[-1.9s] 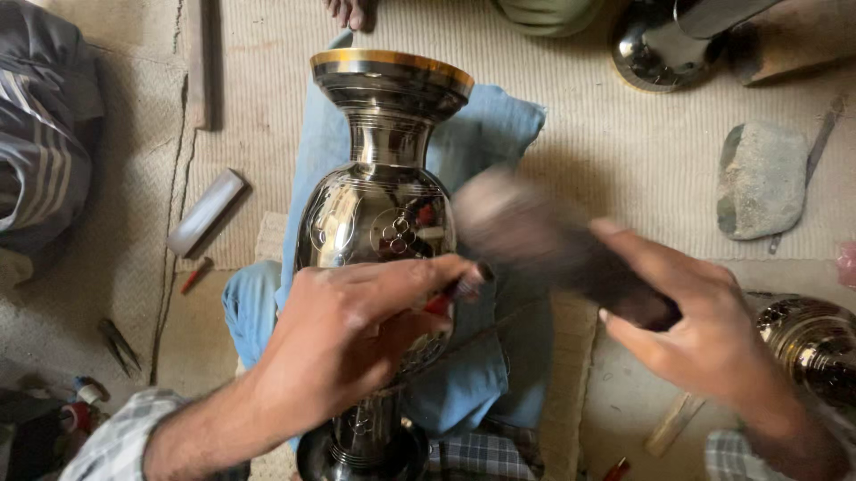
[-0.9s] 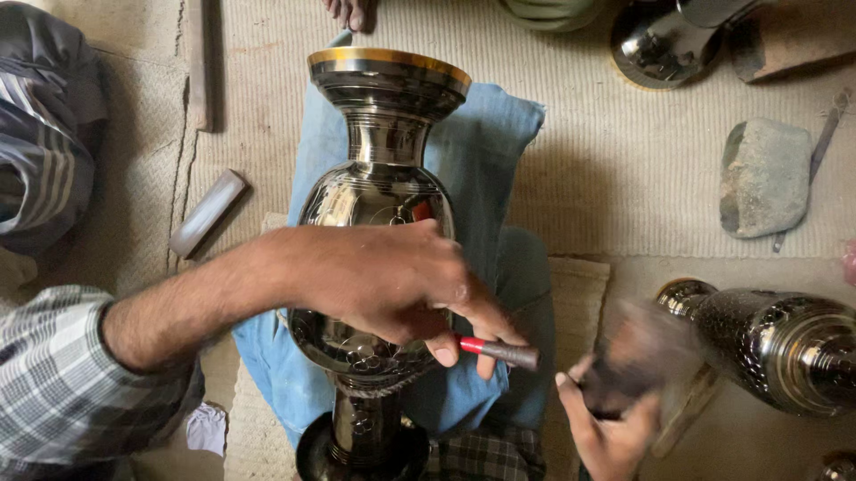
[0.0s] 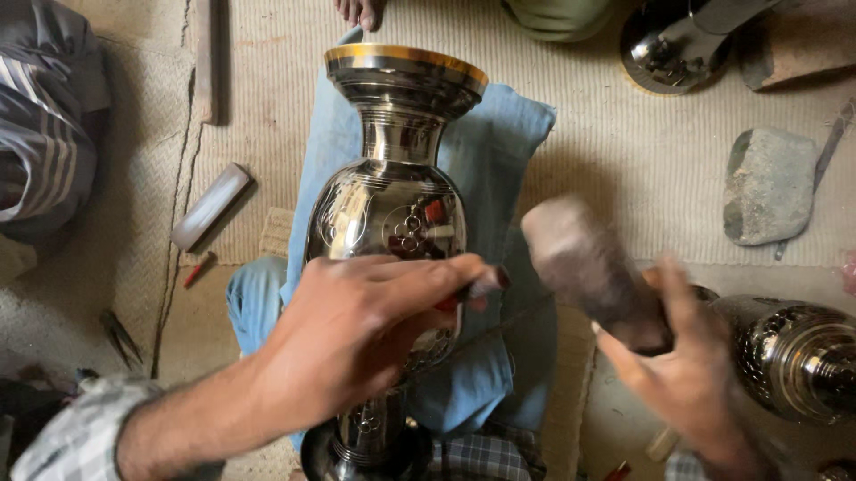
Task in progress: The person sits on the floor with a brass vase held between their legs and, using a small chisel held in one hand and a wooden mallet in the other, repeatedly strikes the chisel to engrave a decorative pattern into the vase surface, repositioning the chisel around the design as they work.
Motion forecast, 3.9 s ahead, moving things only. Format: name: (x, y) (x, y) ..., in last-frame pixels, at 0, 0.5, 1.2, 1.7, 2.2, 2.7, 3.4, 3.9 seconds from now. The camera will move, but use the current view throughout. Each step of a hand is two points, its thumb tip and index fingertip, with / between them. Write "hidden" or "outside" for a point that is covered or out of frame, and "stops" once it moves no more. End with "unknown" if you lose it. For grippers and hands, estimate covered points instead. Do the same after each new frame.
small red-handled chisel: (463, 293) (424, 284) (394, 292) (438, 279) (470, 302) (495, 335) (483, 303) (453, 281)
dark wooden mallet: (595, 277) (567, 218) (503, 239) (665, 127) (578, 289) (608, 340) (590, 304) (619, 211)
left hand: (440, 310)/(490, 266) (422, 310)/(427, 256) (404, 288)/(358, 257) (432, 300)/(446, 247) (439, 312)/(497, 275) (467, 342)/(540, 336) (460, 318)/(516, 286) (419, 309)/(469, 235)
right hand: (599, 327)/(625, 276) (628, 297)/(596, 201) (652, 266)/(549, 178) (632, 278)/(636, 158) (612, 335)/(629, 283) (565, 379)/(596, 356) (591, 338)/(628, 313) (620, 293)/(633, 217)

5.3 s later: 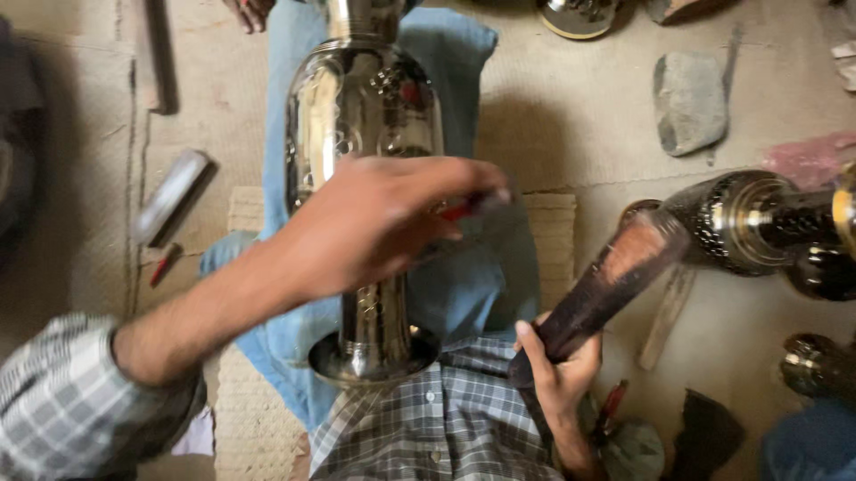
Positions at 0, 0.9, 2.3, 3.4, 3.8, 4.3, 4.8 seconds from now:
small red-handled chisel: (468, 208) (484, 230) (489, 240) (442, 180) (463, 185) (470, 201) (441, 187)
dark wooden mallet: (602, 291) (593, 284) (586, 287) (625, 267) (766, 288) (608, 206) (619, 132)
left hand: (457, 228)/(497, 187) (468, 249)/(498, 227) (477, 260)/(515, 237) (429, 199)/(468, 140) (432, 203)/(493, 143) (443, 221)/(510, 164) (415, 194)/(450, 154)
right hand: (525, 326)/(558, 306) (537, 315)/(604, 286) (515, 322)/(580, 289) (553, 304)/(581, 296) (647, 293)/(778, 255) (627, 257)/(672, 207) (631, 221)/(672, 123)

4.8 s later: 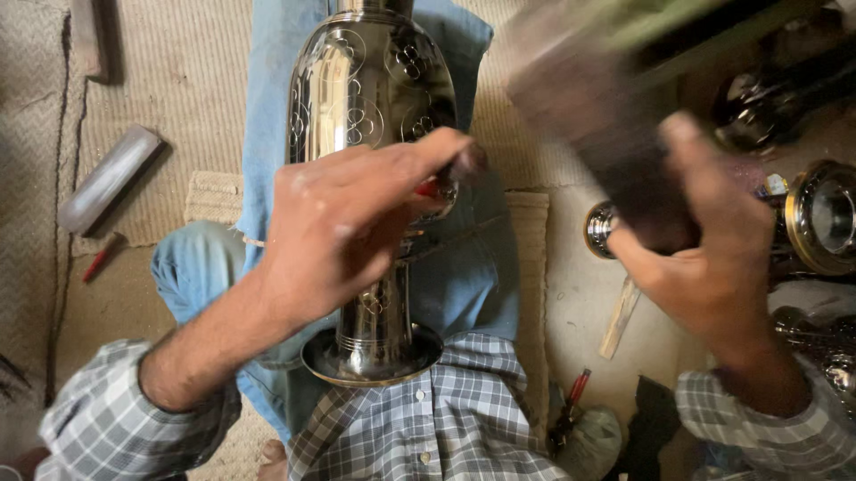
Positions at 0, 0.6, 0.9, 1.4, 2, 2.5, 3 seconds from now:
small red-handled chisel: (441, 179) (439, 203) (438, 214) (446, 205) (353, 192) (395, 201) (462, 229)
dark wooden mallet: (609, 134) (566, 194) (550, 215) (549, 224) (682, 120) (525, 182) (651, 221)
left hand: (410, 186)/(458, 145) (423, 200)/(452, 163) (403, 218)/(461, 175) (429, 204)/(490, 181) (377, 200)/(338, 169) (395, 211)/(404, 194) (405, 231)/(497, 205)
right hand: (611, 218)/(663, 127) (610, 236)/(667, 159) (598, 262)/(634, 204) (557, 283)/(602, 227) (615, 216)/(675, 104) (639, 230)/(591, 158) (564, 280)/(628, 232)

